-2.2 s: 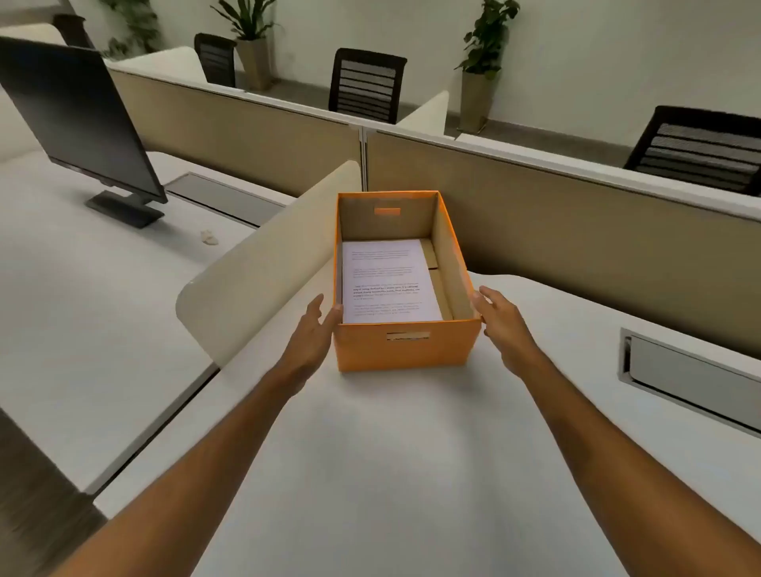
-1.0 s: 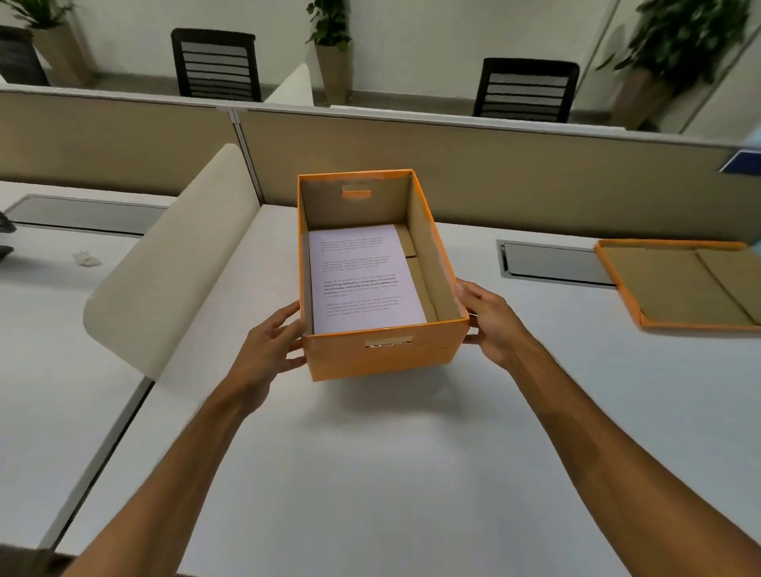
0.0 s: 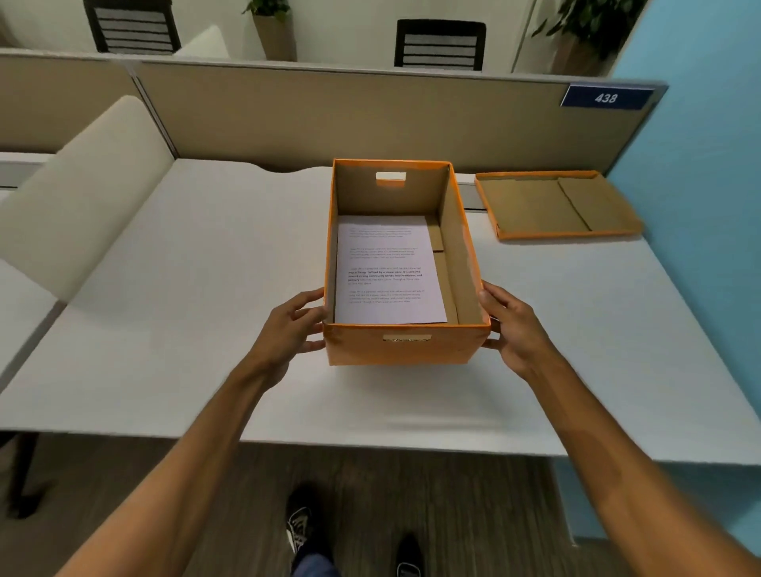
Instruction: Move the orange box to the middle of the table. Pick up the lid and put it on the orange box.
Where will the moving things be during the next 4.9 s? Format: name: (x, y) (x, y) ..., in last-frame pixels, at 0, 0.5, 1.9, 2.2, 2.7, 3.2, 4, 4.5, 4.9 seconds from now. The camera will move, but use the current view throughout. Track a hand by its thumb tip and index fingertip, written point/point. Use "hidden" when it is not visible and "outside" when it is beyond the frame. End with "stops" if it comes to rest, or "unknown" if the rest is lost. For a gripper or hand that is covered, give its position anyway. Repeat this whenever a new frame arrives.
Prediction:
orange cardboard box: (403, 267) (422, 301) (398, 308) stops
orange box lid: (556, 205) (556, 205) (556, 205) (556, 205) (556, 205) (551, 208) (548, 203) (550, 186) (543, 173)
left hand: (330, 304)/(330, 289) (355, 345)/(352, 329) (481, 319)/(468, 289) (544, 275)/(527, 253) (573, 225)/(547, 211) (540, 220)/(513, 215) (521, 202)/(504, 196) (529, 176)/(505, 164) (513, 160)/(488, 146)
right hand: (480, 289)/(472, 279) (509, 336)/(503, 322) (572, 324)/(566, 311) (613, 287)/(606, 277) (631, 239)/(628, 231) (629, 224)/(654, 214) (637, 214)/(647, 209) (654, 216)/(666, 214) (618, 229)/(630, 209)

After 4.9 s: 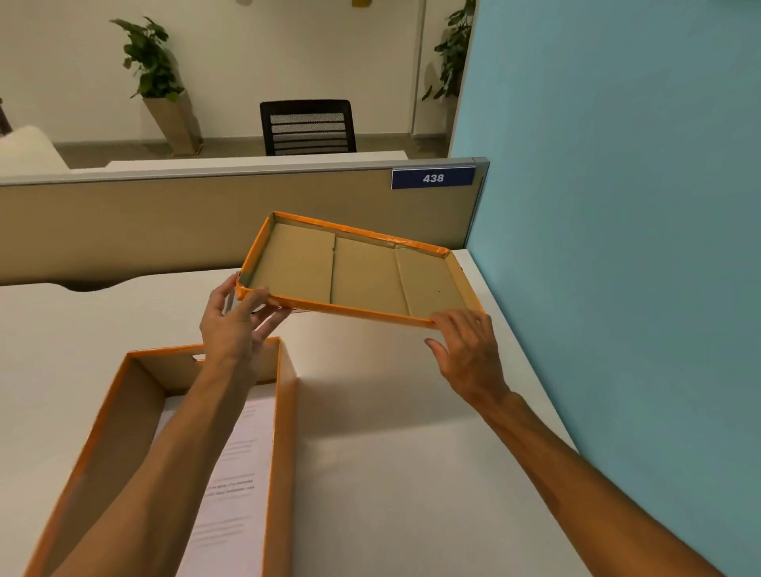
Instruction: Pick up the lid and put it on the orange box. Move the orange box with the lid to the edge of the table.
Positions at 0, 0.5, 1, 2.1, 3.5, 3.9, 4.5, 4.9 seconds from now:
orange box lid: (361, 272) (294, 293) (331, 224) (185, 455) (194, 476) (206, 474) (219, 475) (224, 480)
left hand: (268, 293)/(245, 275) (109, 299)/(94, 271) (166, 405)/(166, 353) outside outside (27, 554)/(41, 501) (84, 390)/(101, 403) (95, 390)/(109, 404)
right hand: (426, 344)/(434, 320) (384, 386)/(398, 372) (412, 395)/(436, 343) (230, 553)/(261, 506) (231, 571)/(262, 521) (252, 500)/(278, 474) (258, 353)/(259, 370) (266, 354)/(278, 364)

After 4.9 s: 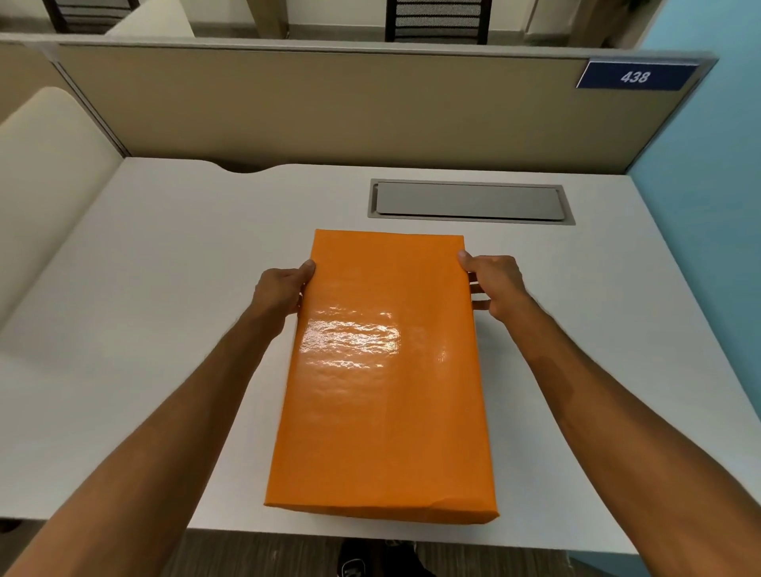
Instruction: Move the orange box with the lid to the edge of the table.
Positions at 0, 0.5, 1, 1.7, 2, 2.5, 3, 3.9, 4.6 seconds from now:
orange cardboard box: (385, 393) (385, 393) (385, 393) (374, 385) (330, 364) (214, 312) (131, 251) (112, 217) (77, 209)
orange box lid: (385, 360) (386, 360) (382, 373) (363, 361) (308, 328) (173, 256) (84, 191) (90, 161) (75, 156)
left hand: (310, 260)/(310, 275) (307, 263)/(303, 264) (302, 361)/(286, 344) (286, 374)/(267, 334) (230, 345)/(211, 309) (92, 274)/(90, 253) (21, 203)/(26, 195) (33, 168)/(40, 165) (35, 163)/(27, 148)
right hand: (460, 252)/(462, 265) (464, 259)/(467, 267) (466, 358)/(477, 339) (443, 374)/(463, 335) (392, 339)/(414, 296) (250, 262)/(284, 237) (150, 200)/(195, 187) (146, 173)/(181, 165) (155, 173)/(181, 165)

